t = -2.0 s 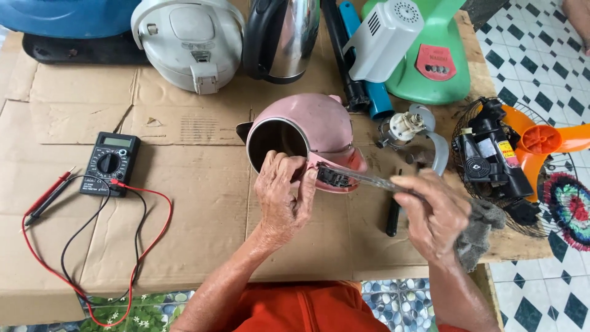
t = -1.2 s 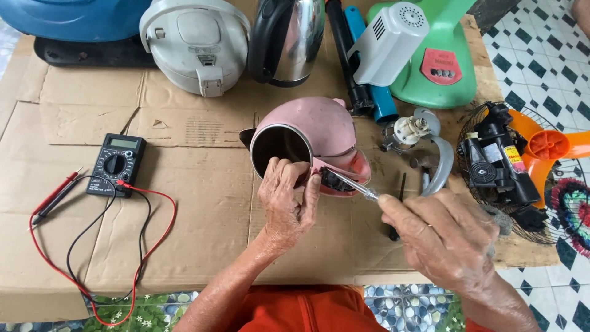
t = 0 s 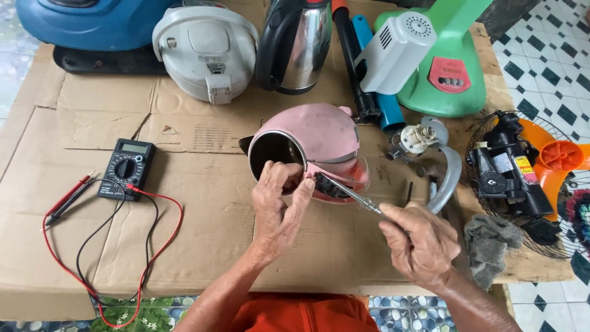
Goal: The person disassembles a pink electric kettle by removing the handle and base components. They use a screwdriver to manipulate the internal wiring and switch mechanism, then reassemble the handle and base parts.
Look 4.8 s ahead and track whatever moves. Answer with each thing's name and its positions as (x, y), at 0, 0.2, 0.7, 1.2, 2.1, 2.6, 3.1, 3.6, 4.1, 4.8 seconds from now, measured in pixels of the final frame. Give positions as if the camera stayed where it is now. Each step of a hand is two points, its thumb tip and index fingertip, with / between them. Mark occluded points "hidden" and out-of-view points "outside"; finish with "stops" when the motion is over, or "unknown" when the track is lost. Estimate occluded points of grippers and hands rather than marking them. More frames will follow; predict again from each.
clear-handled tester screwdriver: (367, 203) (375, 196) (378, 187) (379, 184) (381, 187) (380, 206) (358, 222) (374, 205) (366, 203) (354, 223)
left hand: (311, 181)/(307, 174) (313, 184)/(309, 173) (309, 175)/(314, 187) (310, 171)/(311, 182) (311, 171)/(311, 187) (305, 166)/(308, 182) (308, 171)/(311, 182) (301, 171)/(302, 182) stops
right hand: (381, 218)/(387, 206) (393, 209)/(396, 195) (405, 190)/(394, 184) (403, 192)/(396, 181) (398, 205)/(403, 183) (393, 223)/(397, 207) (384, 241)/(365, 237) (388, 215)/(387, 202) (389, 210)/(381, 199) (377, 239)/(358, 231)

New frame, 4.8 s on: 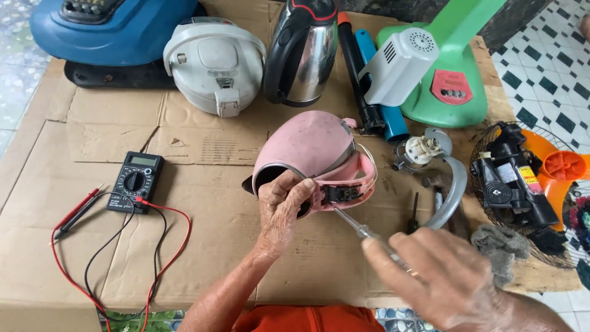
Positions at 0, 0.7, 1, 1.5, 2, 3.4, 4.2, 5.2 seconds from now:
pink electric kettle: (309, 160) (306, 157) (303, 156) (306, 158) (310, 158) (302, 157) (299, 156) (293, 158)
clear-handled tester screwdriver: (366, 233) (370, 219) (377, 210) (388, 214) (366, 232) (369, 205) (360, 203) (391, 185)
left hand: (308, 184)/(308, 194) (301, 180)/(302, 189) (300, 182)/(301, 189) (300, 186)/(301, 192) (306, 185)/(307, 190) (295, 182)/(296, 188) (315, 196)/(303, 188) (298, 190)/(290, 189)
right hand: (389, 249)/(370, 242) (387, 233)/(388, 221) (399, 221)/(395, 208) (406, 223)/(407, 208) (384, 252)/(376, 245) (385, 218)/(383, 202) (378, 212)/(372, 204) (433, 208)/(429, 198)

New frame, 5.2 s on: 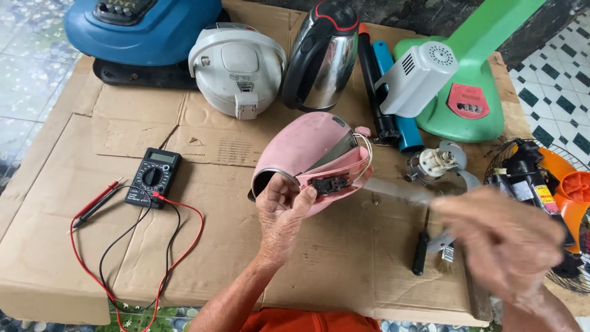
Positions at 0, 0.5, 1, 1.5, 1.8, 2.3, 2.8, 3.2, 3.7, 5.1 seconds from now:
pink electric kettle: (308, 160) (305, 161) (303, 164) (301, 163) (301, 159) (301, 162) (298, 162) (289, 168) (289, 169) (293, 166)
clear-handled tester screwdriver: (406, 193) (351, 154) (347, 153) (346, 153) (347, 151) (342, 149) (337, 147) (328, 145) (313, 141) (354, 180)
left hand: (312, 193)/(304, 191) (310, 193)/(299, 191) (306, 194)/(297, 193) (302, 190)/(301, 185) (306, 214)/(302, 190) (300, 200)/(300, 190) (292, 195)/(290, 195) (271, 176)/(279, 194) (265, 181)/(274, 198) (264, 193)/(282, 200)
right hand: (448, 218)/(445, 207) (356, 178)/(346, 160) (358, 171)/(339, 159) (344, 188)/(339, 155) (351, 188)/(341, 157) (349, 185)/(338, 154) (344, 183)/(331, 150) (334, 180)/(316, 146) (324, 171)/(304, 142) (373, 196)/(372, 170)

